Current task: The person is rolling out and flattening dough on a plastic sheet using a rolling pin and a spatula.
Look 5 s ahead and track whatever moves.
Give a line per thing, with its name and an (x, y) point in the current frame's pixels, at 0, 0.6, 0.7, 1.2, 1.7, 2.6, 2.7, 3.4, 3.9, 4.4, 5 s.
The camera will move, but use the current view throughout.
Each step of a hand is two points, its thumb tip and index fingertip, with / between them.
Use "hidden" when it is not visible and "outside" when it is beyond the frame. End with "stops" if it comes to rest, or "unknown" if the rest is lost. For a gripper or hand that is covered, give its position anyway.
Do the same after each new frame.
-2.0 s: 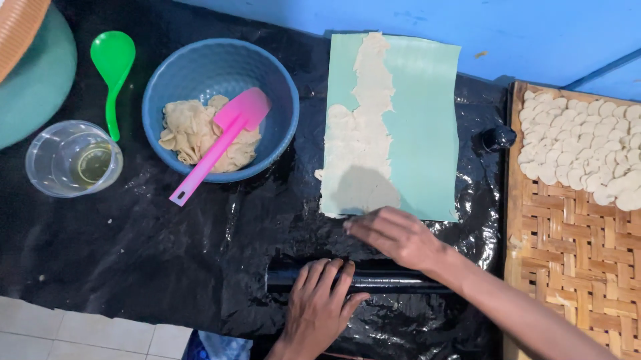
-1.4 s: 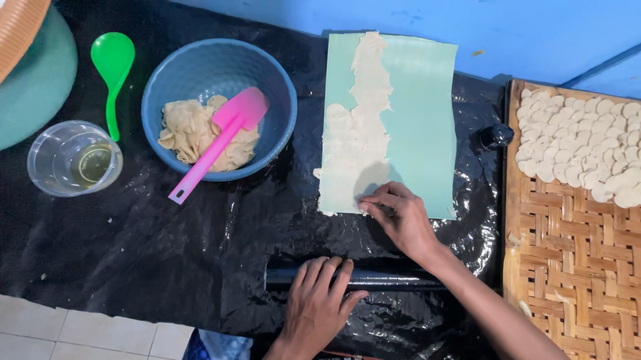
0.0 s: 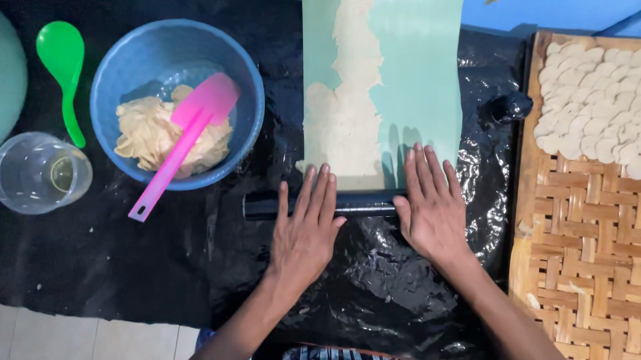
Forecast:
black rolling pin: (351, 204) (353, 261) (352, 264) (362, 190) (356, 196) (361, 253) (364, 254) (359, 264) (357, 267) (362, 267) (362, 267)
green plastic sheet with flattened dough: (382, 92) (382, 92) (382, 92) (382, 92) (382, 92) (382, 92) (382, 92) (384, 109) (384, 105) (383, 105) (381, 100)
small scrap of dough: hidden hidden hidden hidden hidden hidden hidden (362, 217) (362, 214) (359, 212) (348, 209)
left hand: (343, 222)/(329, 177) (339, 278)/(336, 246) (343, 277)/(341, 245) (356, 203)/(340, 157) (357, 204)/(340, 158) (341, 286)/(326, 252) (341, 290)/(329, 266) (341, 290)/(329, 280) (340, 287)/(326, 288) stops
right hand: (395, 196)/(412, 152) (410, 283)/(417, 251) (416, 274)/(422, 245) (402, 188)/(417, 147) (400, 192)/(419, 153) (422, 250)/(424, 227) (421, 240)/(417, 222) (391, 217)/(387, 219) (383, 221)/(374, 214) (379, 217)/(374, 211) (358, 213)/(354, 206)

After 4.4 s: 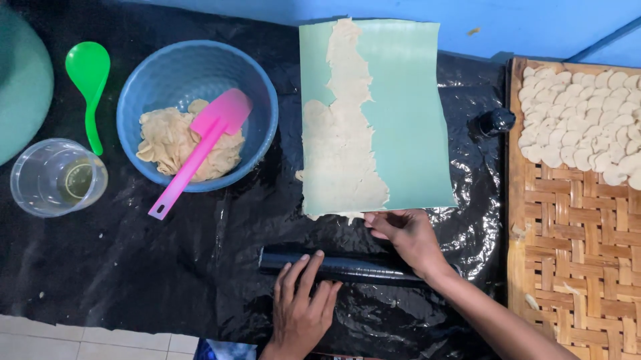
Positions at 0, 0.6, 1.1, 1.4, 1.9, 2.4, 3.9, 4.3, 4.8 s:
green plastic sheet with flattened dough: (374, 118) (371, 114) (367, 117) (380, 129) stops
small scrap of dough: (355, 216) (344, 214) (327, 215) (316, 223) (296, 226) (386, 196) (371, 196) (373, 200) (372, 203)
left hand: (338, 288)/(325, 290) (337, 287)/(323, 291) (338, 287)/(324, 290) (337, 290)/(323, 291) (336, 291)/(325, 290) (335, 294)/(324, 295) (337, 290)/(325, 294) (337, 290)/(325, 295) (343, 290)/(329, 277)
right hand: (374, 220)/(368, 216) (353, 217)/(350, 212) (333, 209)/(325, 214) (326, 220)/(320, 213) (298, 213)/(291, 215) (384, 203)/(382, 190) (372, 197)/(373, 189) (384, 206)/(377, 195) (379, 204)/(378, 198)

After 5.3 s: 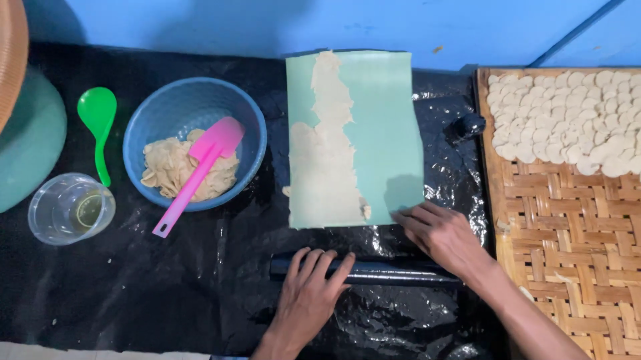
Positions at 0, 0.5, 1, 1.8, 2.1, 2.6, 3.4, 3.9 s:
black rolling pin: (367, 271) (363, 227) (358, 222) (359, 227) (362, 252) (358, 210) (349, 187) (356, 170)
left hand: (346, 284)/(349, 254) (351, 246)/(352, 213) (361, 231)/(334, 192) (356, 243)/(335, 205) (341, 279)/(344, 249) (343, 227)/(344, 198) (355, 177)/(332, 138) (359, 131)/(335, 95)
right hand: (407, 230)/(397, 214) (399, 236)/(405, 205) (390, 208)/(387, 176) (393, 224)/(406, 188) (402, 275)/(414, 239) (388, 218)/(391, 187) (377, 176)/(388, 143) (386, 130)/(395, 102)

